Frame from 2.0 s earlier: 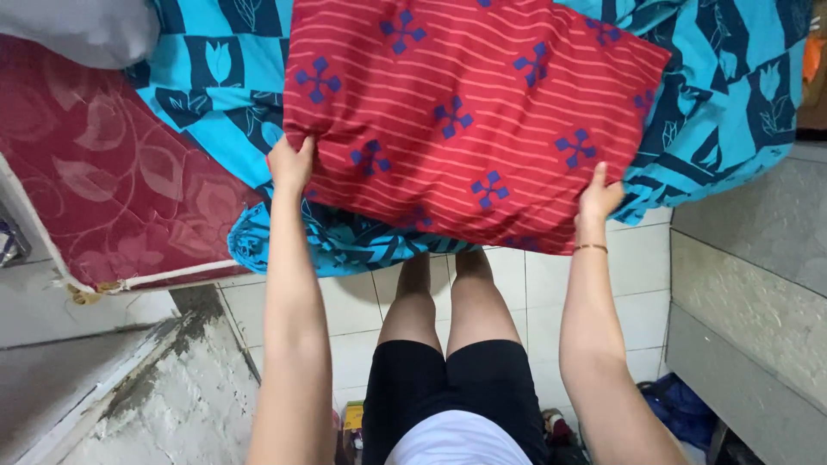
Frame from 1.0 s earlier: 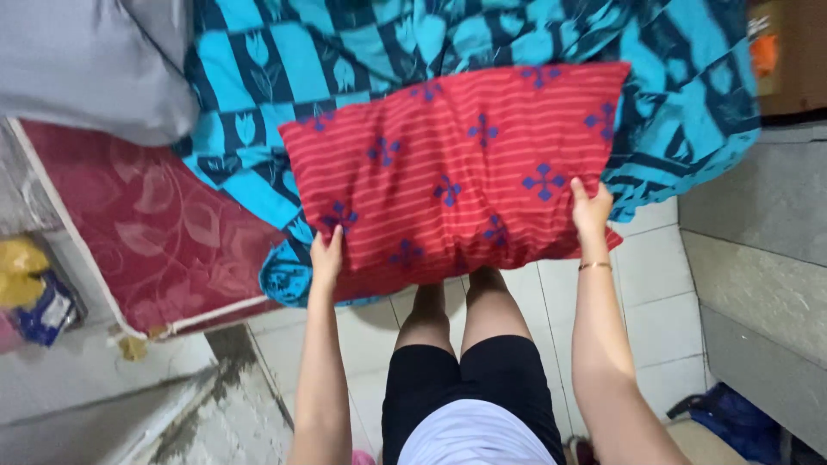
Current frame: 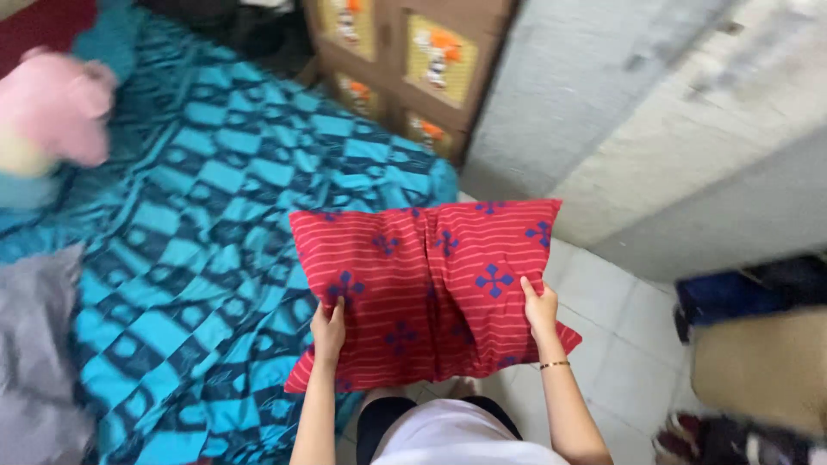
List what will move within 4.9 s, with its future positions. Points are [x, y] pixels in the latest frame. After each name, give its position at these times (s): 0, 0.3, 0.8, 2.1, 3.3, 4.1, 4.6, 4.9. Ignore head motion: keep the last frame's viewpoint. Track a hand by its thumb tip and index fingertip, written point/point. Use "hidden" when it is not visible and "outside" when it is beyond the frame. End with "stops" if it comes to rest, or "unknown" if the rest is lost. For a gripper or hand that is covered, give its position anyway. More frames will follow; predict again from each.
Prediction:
red striped pillow with blue crosses: [430, 294] [525, 320] [708, 360] outside outside outside outside outside
left hand: [340, 300]/[335, 296] [437, 283]/[433, 275] [633, 267]/[629, 260] outside outside outside outside outside
right hand: [524, 279]/[524, 278] [637, 333]/[631, 334] [819, 451]/[819, 450] outside outside outside outside outside

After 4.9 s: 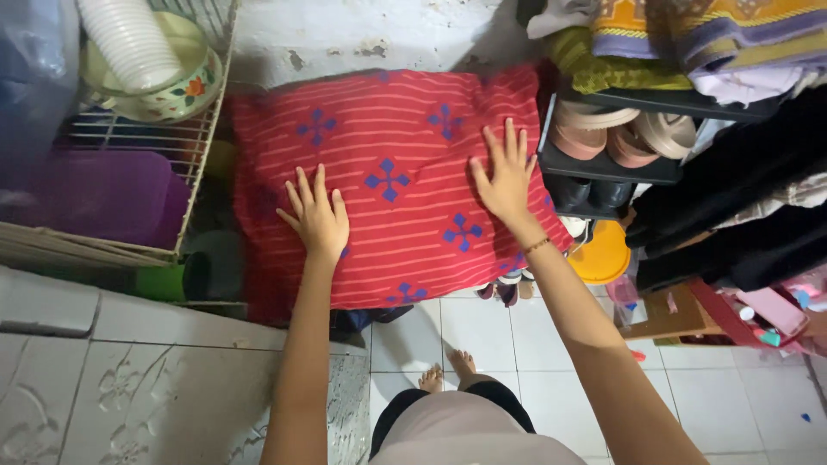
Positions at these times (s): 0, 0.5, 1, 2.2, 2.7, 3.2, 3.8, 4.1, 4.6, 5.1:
left hand: [336, 191]/[317, 165] [301, 175]/[281, 175] [290, 145]/[270, 137] [550, 316]/[559, 286] outside outside outside outside outside outside
right hand: [478, 155]/[497, 119] [482, 147]/[510, 128] [477, 132]/[508, 111] [600, 346]/[643, 335] outside outside outside outside outside outside

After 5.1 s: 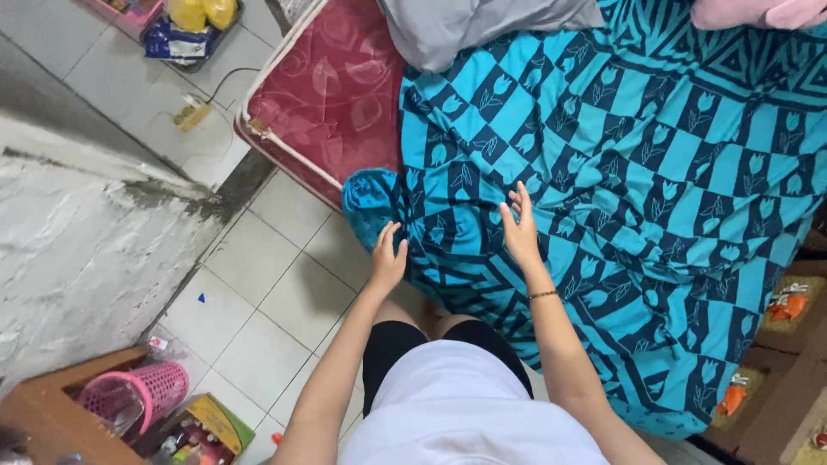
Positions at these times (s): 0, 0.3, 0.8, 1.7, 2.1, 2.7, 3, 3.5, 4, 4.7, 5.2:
gray pillow: [478, 19] [478, 19] [478, 19] outside outside [475, 39] [470, 46] [501, 1] [498, 92] [678, 5] [788, 55]
left hand: [404, 239]/[397, 222] [399, 175]/[395, 164] [408, 97]/[409, 98] [419, 54]/[413, 58] [449, 72]/[447, 73] [357, 161]/[347, 144] [354, 146]/[341, 127] outside outside outside outside
right hand: [501, 204]/[520, 181] [478, 158]/[497, 136] [456, 118]/[476, 109] [456, 137]/[478, 134] [469, 127]/[488, 128] [467, 140]/[483, 156] [468, 129]/[502, 135] [602, 125]/[624, 123] [628, 188]/[628, 175] outside unknown

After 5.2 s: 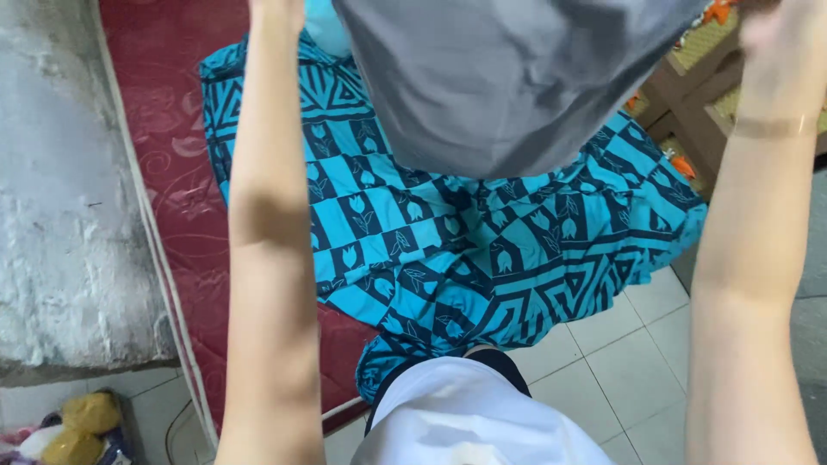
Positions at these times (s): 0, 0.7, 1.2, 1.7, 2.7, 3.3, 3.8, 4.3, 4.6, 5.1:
gray pillow: [504, 71] [425, 242] [417, 255] [412, 270] [401, 287] [407, 271] [405, 274] [405, 255] [399, 255] [416, 283]
left hand: outside [311, 302]/[310, 301] [356, 344]/[334, 353] [331, 379]/[326, 381] [313, 413]/[292, 416] [309, 333]/[309, 338] [303, 267]/[297, 258] [303, 228]/[300, 230] [299, 250]/[283, 241] [333, 391]/[327, 404]

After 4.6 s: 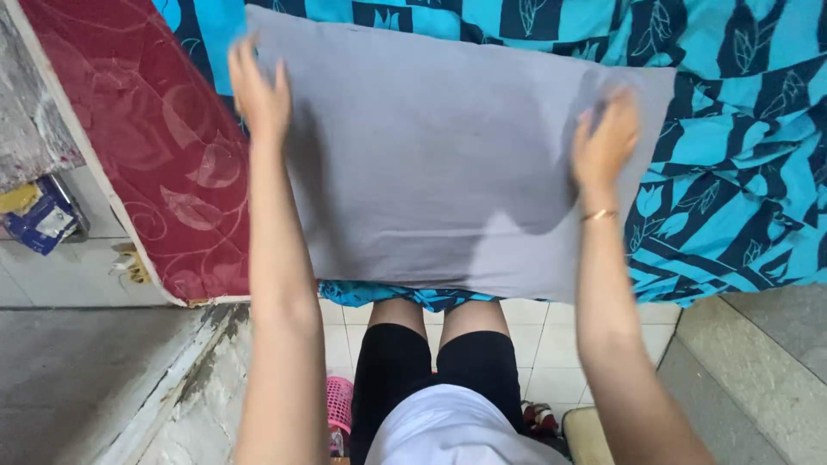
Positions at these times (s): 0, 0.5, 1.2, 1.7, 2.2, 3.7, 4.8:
gray pillow: [446, 161] [449, 147] [486, 162] [489, 188] [466, 109] [397, 163] [394, 146]
left hand: [284, 66]/[255, 39] [307, 242]/[298, 246] [148, 218]/[173, 198] [62, 118]/[100, 133] [47, 66]/[85, 36] [345, 292]/[337, 284] [290, 265]/[297, 260]
right hand: [590, 116]/[616, 88] [553, 251]/[543, 245] outside outside [724, 312]/[731, 284] [439, 314]/[437, 313] [596, 214]/[588, 221]

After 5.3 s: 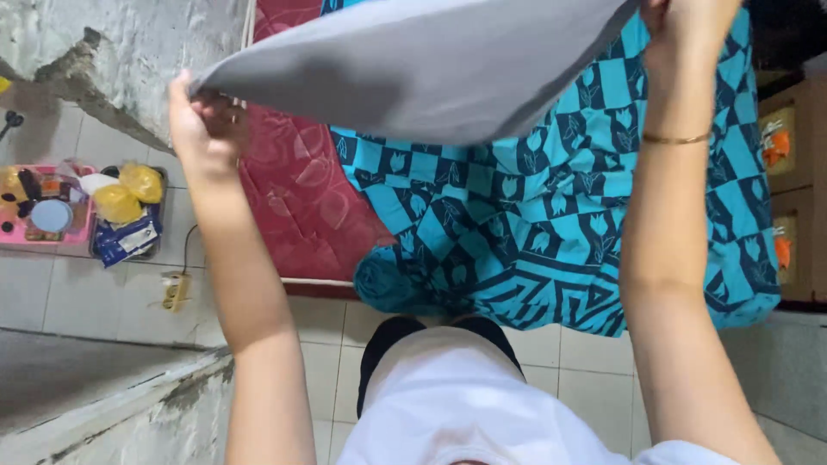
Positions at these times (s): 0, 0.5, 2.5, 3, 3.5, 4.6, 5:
gray pillow: [433, 71] [440, 161] hidden [471, 175] stops
left hand: [182, 77]/[197, 102] [259, 92]/[261, 118] unknown

